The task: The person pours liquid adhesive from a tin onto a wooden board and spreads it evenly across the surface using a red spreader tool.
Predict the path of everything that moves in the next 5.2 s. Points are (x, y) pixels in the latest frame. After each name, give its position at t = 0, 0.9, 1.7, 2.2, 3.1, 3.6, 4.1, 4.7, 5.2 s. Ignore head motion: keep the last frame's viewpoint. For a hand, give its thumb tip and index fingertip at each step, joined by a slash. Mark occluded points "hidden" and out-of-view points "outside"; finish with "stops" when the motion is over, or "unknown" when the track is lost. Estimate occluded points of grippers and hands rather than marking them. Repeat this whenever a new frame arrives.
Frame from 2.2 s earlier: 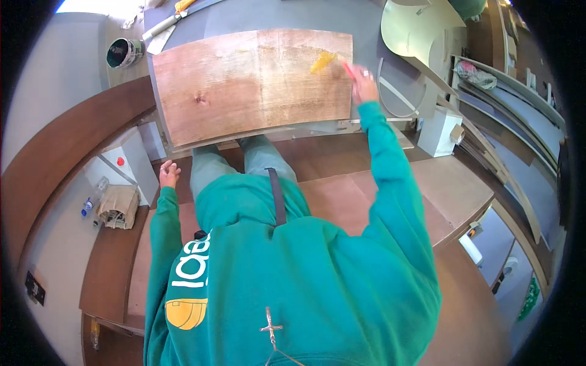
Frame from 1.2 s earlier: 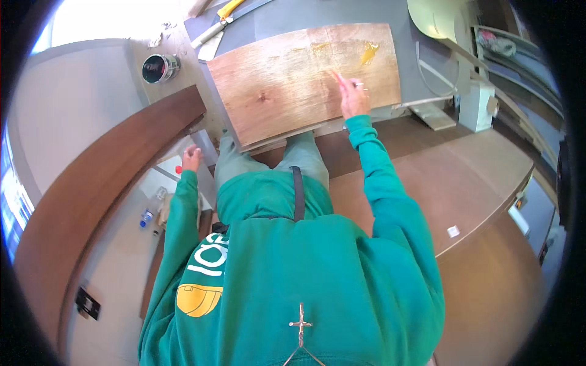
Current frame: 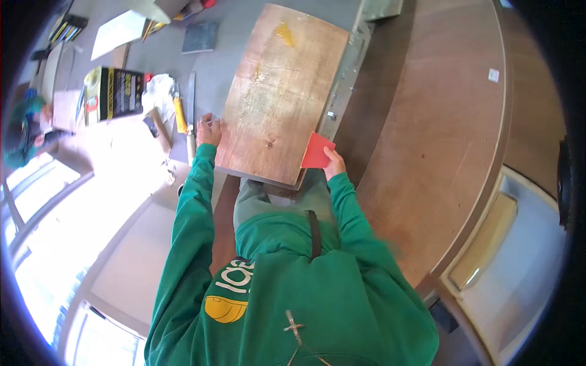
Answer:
rectangular plywood board: (279, 93) (285, 99) (292, 101) (294, 102) (294, 96) (295, 89) (287, 82) (285, 89) (285, 89)
red plastic spreader: (317, 151) (316, 165) (323, 206) (291, 188) (336, 184) (404, 83) (330, 18) (307, 58) (270, 119)
left hand: (216, 119)/(210, 114) (234, 135)/(234, 135) (263, 40)/(257, 35) (281, 16)/(272, 14) (229, 22)/(225, 27) (209, 145)/(214, 143) (270, 177)/(269, 174) (266, 195)/(258, 196) (256, 241)/(249, 240)
right hand: (327, 148)/(322, 143) (326, 159)/(321, 153) (334, 209)/(333, 202) (303, 192)/(301, 183) (347, 184)/(343, 174) (408, 69)/(399, 68) (323, 7)/(321, 12) (306, 52)/(304, 48) (277, 116)/(270, 111)

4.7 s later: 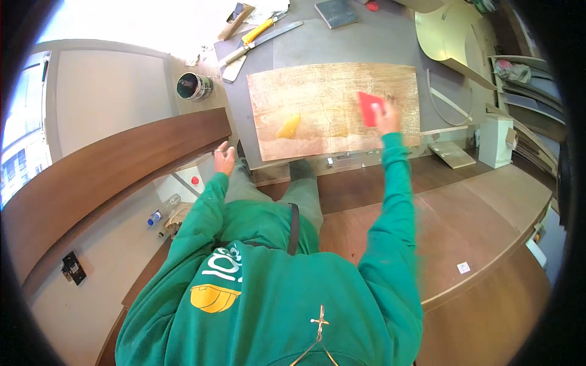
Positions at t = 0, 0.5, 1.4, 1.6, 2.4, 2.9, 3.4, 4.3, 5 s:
red plastic spreader: (371, 108) (299, 109) (280, 126) (271, 120) (267, 129) (307, 122) (287, 149) (313, 145) (329, 127)
left hand: (231, 148)/(226, 142) (186, 168)/(183, 162) (178, 176)/(178, 171) (179, 181)/(179, 176) (186, 175)/(186, 170) (186, 177)/(187, 173) (185, 172)/(186, 168) (190, 177)/(191, 173) (199, 184)/(199, 179)
right hand: (375, 104)/(378, 102) (306, 113)/(306, 105) (280, 123)/(277, 113) (278, 126)/(273, 115) (269, 129)/(271, 121) (312, 127)/(309, 118) (298, 156)/(289, 146) (320, 150)/(311, 142) (337, 133)/(331, 125)

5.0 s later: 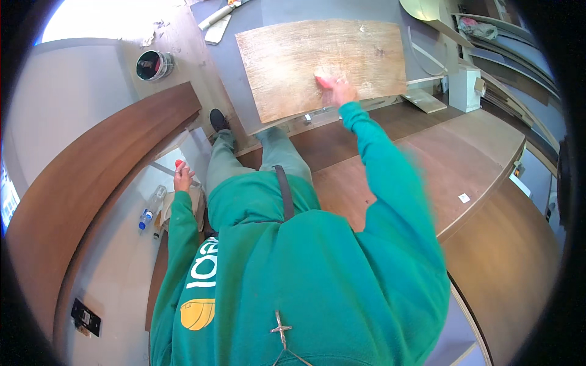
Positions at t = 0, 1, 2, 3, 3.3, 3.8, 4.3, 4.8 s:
red plastic spreader: (324, 82) (342, 89) (353, 94) (374, 103) (390, 81) (393, 83) (396, 75) (393, 69)
left hand: (186, 166)/(184, 161) (192, 158)/(189, 153) (196, 160)/(193, 155) (206, 157)/(202, 153) (201, 154)/(197, 149) (202, 150)/(197, 145) (207, 156)/(203, 151) (201, 155)/(197, 150)
right hand: (333, 88)/(326, 80) (352, 95)/(345, 88) (363, 101)/(351, 93) (382, 109)/(373, 101) (399, 89)/(390, 80) (402, 87)/(392, 79) (404, 83)/(396, 71) (403, 75)/(393, 66)

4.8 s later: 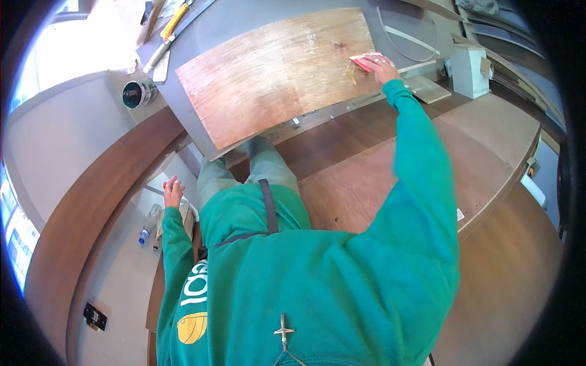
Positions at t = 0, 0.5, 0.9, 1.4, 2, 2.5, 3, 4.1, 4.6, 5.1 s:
red plastic spreader: (363, 62) (364, 89) (361, 72) (306, 105) (291, 79) (316, 79) (240, 143) (235, 127) (272, 63) (269, 72)
left hand: (177, 182)/(175, 176) (184, 183)/(182, 179) (179, 174)/(177, 169) (177, 168)/(176, 163) (145, 167)/(148, 162) (155, 177)/(157, 173) (151, 155)/(154, 150) (151, 154)/(154, 149) (147, 157)/(150, 152) (148, 161)/(151, 156)
right hand: (375, 67)/(362, 58) (373, 94)/(364, 83) (363, 76)/(362, 65) (316, 114)/(309, 102) (297, 86)/(292, 73) (316, 82)/(312, 72) (249, 148)/(242, 138) (242, 135)/(237, 124) (270, 74)/(269, 61) (268, 77)/(263, 63)

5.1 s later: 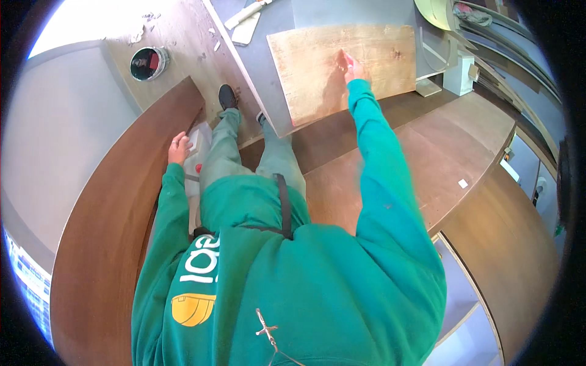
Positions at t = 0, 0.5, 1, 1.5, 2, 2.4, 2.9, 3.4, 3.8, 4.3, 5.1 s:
red plastic spreader: (347, 60) (280, 110) (318, 60) (279, 84) (289, 48) (282, 45) (248, 43) (273, 76) (320, 114) (324, 105) (321, 172)
left hand: (185, 138)/(184, 133) (190, 128)/(191, 123) (180, 140)/(181, 136) (185, 128)/(187, 125) (178, 135)/(178, 131) (183, 131)/(183, 127) (176, 131)/(177, 128) (183, 124)/(183, 119) (187, 111)/(188, 105) (187, 111)/(187, 104) unknown
right hand: (345, 64)/(341, 52) (290, 118)/(285, 106) (322, 67)/(319, 53) (288, 95)/(282, 82) (302, 55)/(297, 40) (281, 57)/(287, 42) (255, 52)/(254, 40) (278, 90)/(271, 73) (319, 121)/(324, 112) (320, 113)/(325, 105) (320, 175)/(324, 174)

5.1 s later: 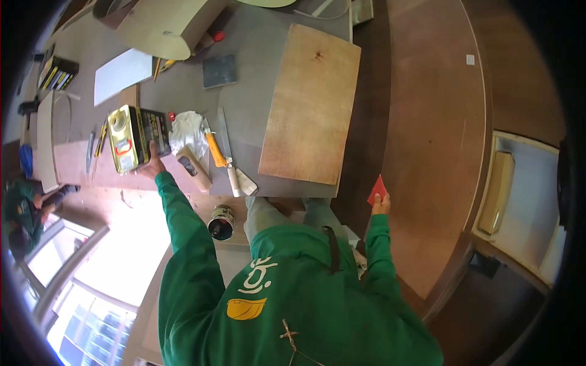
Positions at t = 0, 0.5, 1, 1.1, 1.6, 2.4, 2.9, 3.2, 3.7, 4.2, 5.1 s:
red plastic spreader: (377, 190) (365, 168) (245, 158) (254, 150) (270, 99) (271, 81) (278, 80) (271, 83) (327, 85) (351, 48) (330, 47)
black and yellow adhesive tin: (138, 138) (149, 127) (238, 120) (251, 110) (291, 52) (291, 37) (302, 37) (294, 38) (313, 47) (311, 46) (124, 135)
left hand: (153, 142)/(129, 160) (156, 146)/(123, 146) (239, 145)/(212, 112) (252, 131)/(227, 95) (288, 53)/(278, 16) (287, 33)/(279, 2) (292, 34)/(286, 1) (288, 36)/(278, 4) (292, 58)/(275, 25) (292, 62)/(268, 32) (139, 151)/(114, 168)
right hand: (377, 194)/(380, 188) (365, 173)/(366, 167) (250, 159)/(238, 132) (260, 154)/(246, 125) (274, 100)/(267, 69) (277, 81)/(266, 57) (285, 80)/(272, 59) (277, 82)/(267, 61) (329, 85)/(327, 72) (361, 52)/(350, 44) (334, 47)/(329, 40)

